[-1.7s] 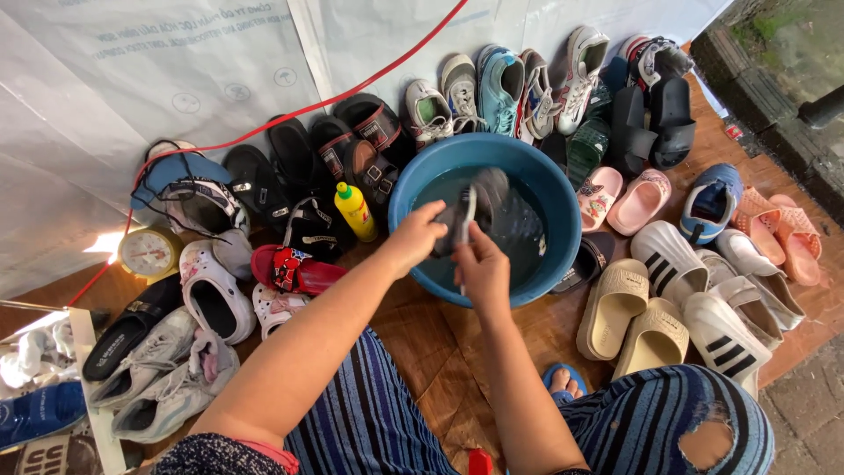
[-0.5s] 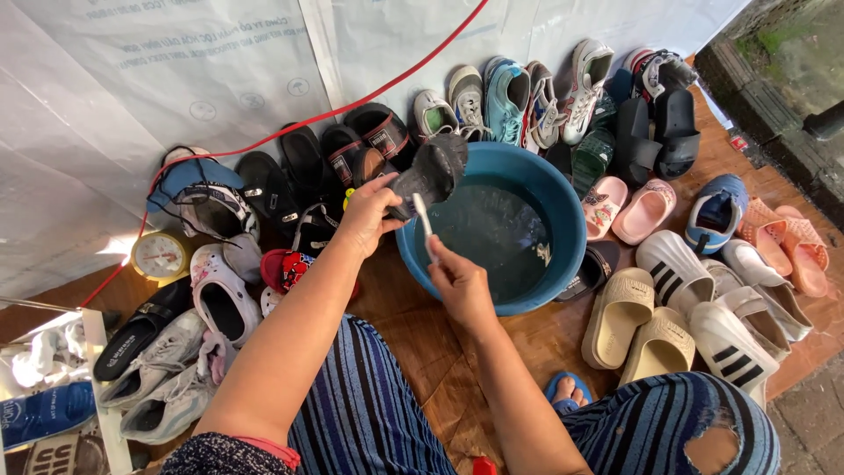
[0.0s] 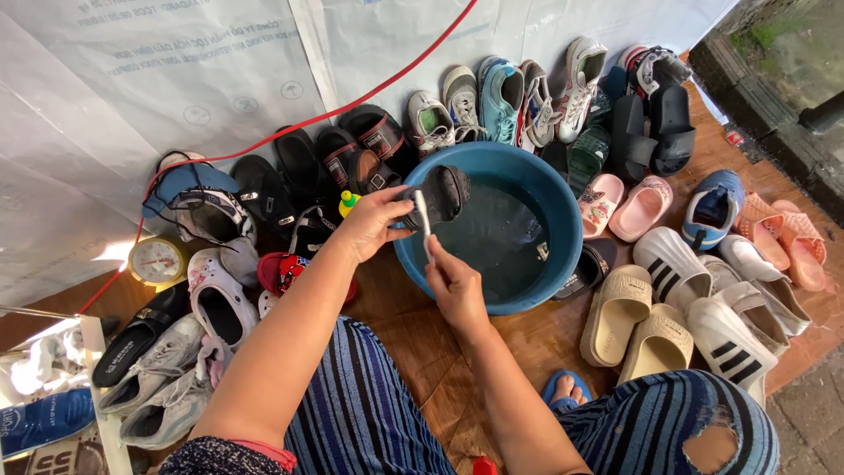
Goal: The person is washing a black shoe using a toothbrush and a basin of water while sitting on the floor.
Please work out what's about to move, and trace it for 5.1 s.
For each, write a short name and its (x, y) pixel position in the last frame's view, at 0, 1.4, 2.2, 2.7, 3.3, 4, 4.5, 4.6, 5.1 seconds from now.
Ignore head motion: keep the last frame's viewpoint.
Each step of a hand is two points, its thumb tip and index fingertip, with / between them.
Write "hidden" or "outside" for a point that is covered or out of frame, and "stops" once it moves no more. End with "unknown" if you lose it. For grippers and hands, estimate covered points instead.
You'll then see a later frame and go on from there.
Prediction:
black slide sandal: (437, 197) (415, 213) (412, 240) (410, 244) (409, 249) (406, 245) (415, 246) (415, 244) (407, 245)
white and purple toothbrush: (426, 226) (472, 214) (450, 242) (427, 247) (442, 257) (431, 251) (465, 268) (467, 250) (433, 247)
left hand: (412, 206)/(411, 187) (398, 215)/(395, 197) (396, 235)/(399, 223) (387, 237)/(387, 236) (378, 233)/(385, 237) (378, 234)/(386, 232) (387, 242)/(390, 235) (387, 241)/(388, 235) (382, 239)/(382, 243)
right hand: (429, 267)/(432, 237) (475, 249)/(477, 224) (465, 268)/(460, 257) (439, 276)/(434, 265) (455, 281)/(451, 272) (446, 279)/(441, 266) (485, 282)/(480, 278) (480, 274)/(478, 263) (449, 275)/(445, 263)

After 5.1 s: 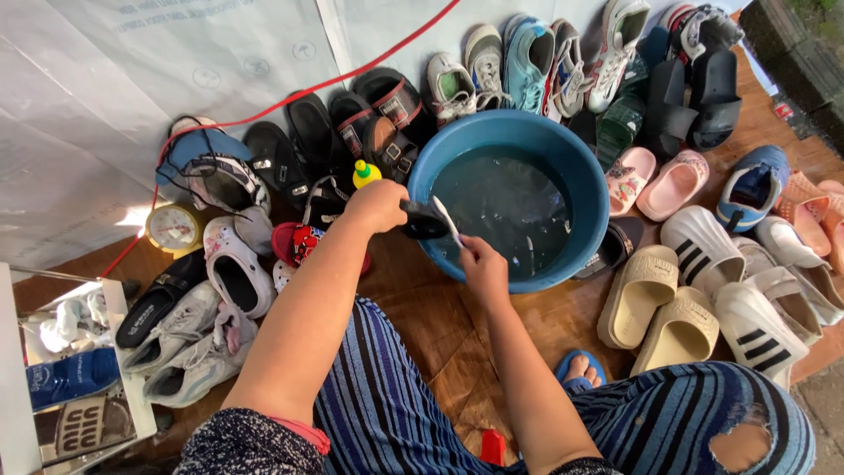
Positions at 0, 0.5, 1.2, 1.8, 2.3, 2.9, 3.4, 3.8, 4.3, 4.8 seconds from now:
black slide sandal: (422, 222) (424, 223) (421, 221) (431, 209) (434, 210) (429, 217) (426, 205) (422, 206) (432, 206) (434, 213)
white and purple toothbrush: (450, 224) (464, 226) (473, 228) (485, 216) (463, 210) (447, 216) (437, 224) (437, 222) (453, 211) (447, 216)
left hand: (396, 215)/(396, 219) (394, 217)/(403, 209) (384, 227)/(393, 204) (410, 204)/(409, 196) (417, 208)/(412, 197) (404, 212)/(408, 198) (419, 208)/(415, 170) (404, 216)/(424, 188) (416, 204)/(420, 193) (422, 207)/(415, 198)
right hand: (465, 254)/(462, 241) (479, 253)/(473, 243) (485, 254)/(479, 245) (498, 244)/(495, 232) (479, 240)/(475, 223) (466, 243)/(459, 230) (458, 252)/(451, 239) (459, 253)/(452, 241) (472, 244)/(466, 228) (466, 242)/(461, 227)

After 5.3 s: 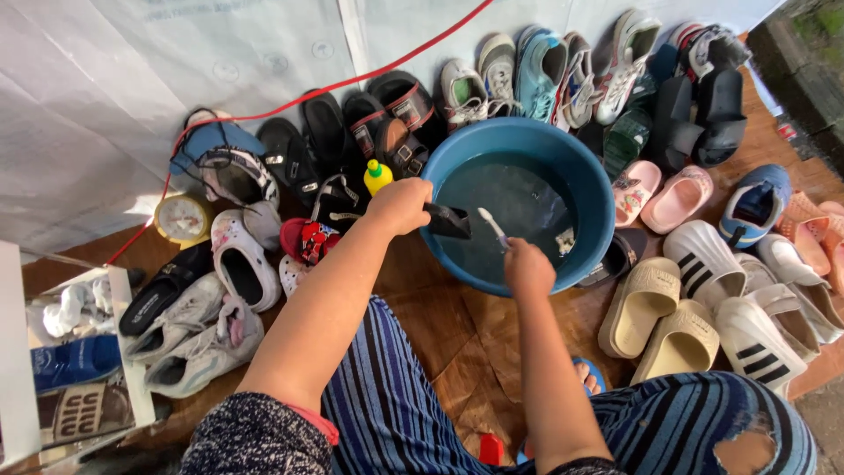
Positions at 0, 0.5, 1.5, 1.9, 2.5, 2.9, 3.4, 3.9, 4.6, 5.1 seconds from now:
black slide sandal: (446, 220) (441, 231) (436, 216) (435, 219) (431, 218) (427, 217) (434, 222) (440, 226) (443, 227) (438, 220)
white and purple toothbrush: (496, 230) (494, 238) (467, 228) (448, 220) (468, 228) (463, 227) (493, 245) (448, 220) (461, 224) (460, 225)
left hand: (422, 213)/(423, 209) (421, 222)/(424, 213) (413, 214)/(420, 205) (407, 212)/(412, 205) (400, 217)/(400, 209) (397, 219)/(396, 210) (399, 219)/(398, 210) (409, 216)/(412, 207) (415, 216)/(422, 216) (404, 213)/(409, 207)
right hand: (512, 253)/(509, 245) (513, 263)/(508, 249) (486, 251)/(482, 236) (468, 250)/(461, 234) (478, 258)/(476, 242) (472, 257)/(469, 242) (513, 263)/(508, 257) (481, 239)/(469, 227) (495, 240)/(481, 229) (482, 248)/(475, 233)

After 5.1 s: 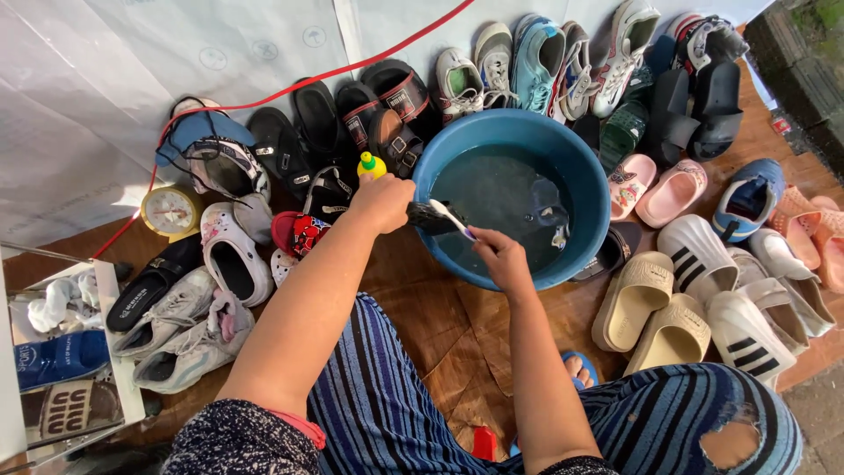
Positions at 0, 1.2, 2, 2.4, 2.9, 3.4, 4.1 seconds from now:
white and purple toothbrush: (455, 222) (504, 246) (481, 229) (475, 228) (437, 235) (442, 247) (413, 236)
left hand: (398, 211)/(403, 204) (392, 222)/(387, 213) (384, 222)/(393, 203) (384, 222)/(395, 200) (397, 225)/(390, 209) stops
right hand: (478, 246)/(470, 230) (524, 258)/(523, 256) (495, 255)/(490, 246) (490, 255)/(484, 244) (443, 263)/(441, 250) (443, 269)/(442, 260) (413, 270)/(416, 255)

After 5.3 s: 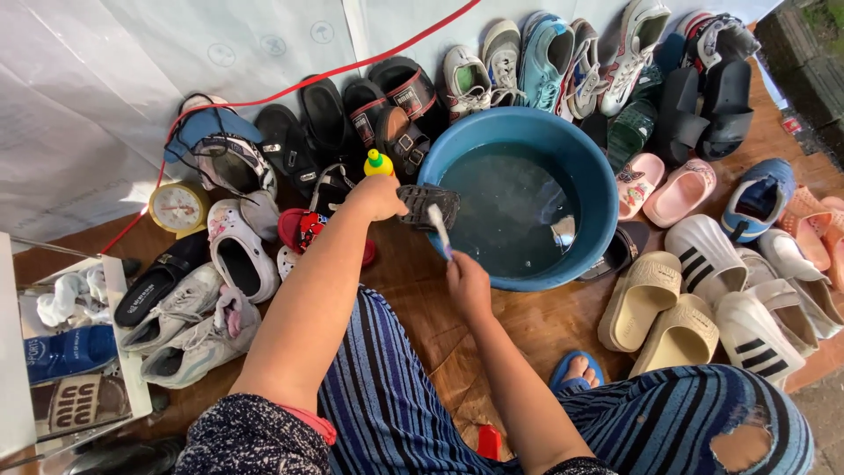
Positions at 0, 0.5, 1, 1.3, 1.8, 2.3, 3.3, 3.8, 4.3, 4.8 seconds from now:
black slide sandal: (426, 207) (470, 240) (473, 243) (478, 242) (474, 247) (569, 230) (609, 255) stops
white and purple toothbrush: (442, 234) (481, 202) (484, 213) (488, 213) (508, 191) (508, 206) (531, 236) (515, 234) (503, 232) (542, 232)
left hand: (402, 210)/(396, 196) (472, 212)/(475, 216) (469, 211)/(471, 221) (472, 216)/(472, 223) (474, 204)/(469, 214) (505, 211)/(501, 185) (529, 213)/(541, 229) (490, 270)/(489, 243) (489, 246)/(488, 247) (527, 255)/(525, 250)
right hand: (449, 264)/(449, 256) (485, 230)/(484, 225) (516, 242)/(509, 220) (463, 247)/(476, 228) (491, 235)/(494, 209) (592, 218)/(602, 214) (658, 255)/(661, 246) (668, 257)/(668, 245) (669, 258)/(670, 244) (663, 260)/(662, 246)

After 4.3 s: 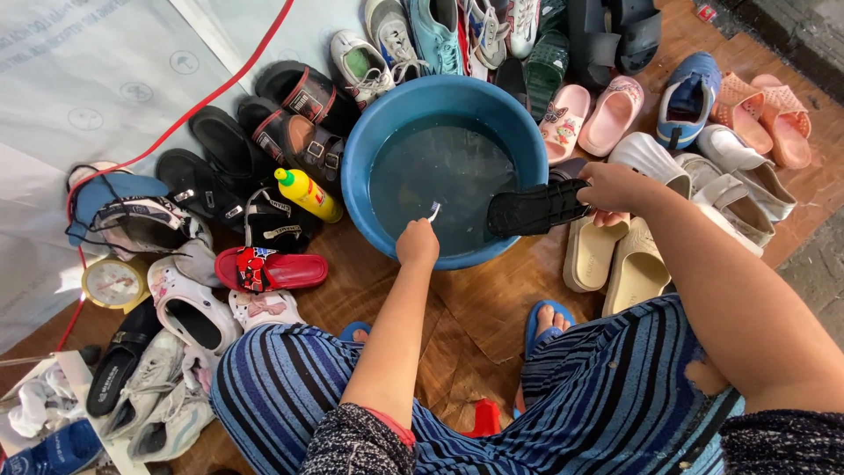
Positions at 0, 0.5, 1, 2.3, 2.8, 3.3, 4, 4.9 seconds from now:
white and purple toothbrush: (433, 214) (466, 204) (538, 216) (539, 234) (544, 232) (541, 223) (539, 219) (532, 226)
left hand: (423, 232)/(424, 233) (457, 232)/(456, 226) (521, 249)/(524, 237) (533, 274)/(532, 259) (534, 270)/(533, 252) (531, 259)/(531, 242) (528, 255)/(527, 237) (520, 263)/(521, 246)
right hand: (586, 197)/(589, 179) (584, 199)/(585, 183) (581, 201)/(582, 183) (576, 204)/(577, 199) (581, 207)/(584, 198) (576, 208)/(579, 194) (578, 210)/(581, 191) (583, 202)/(589, 186)

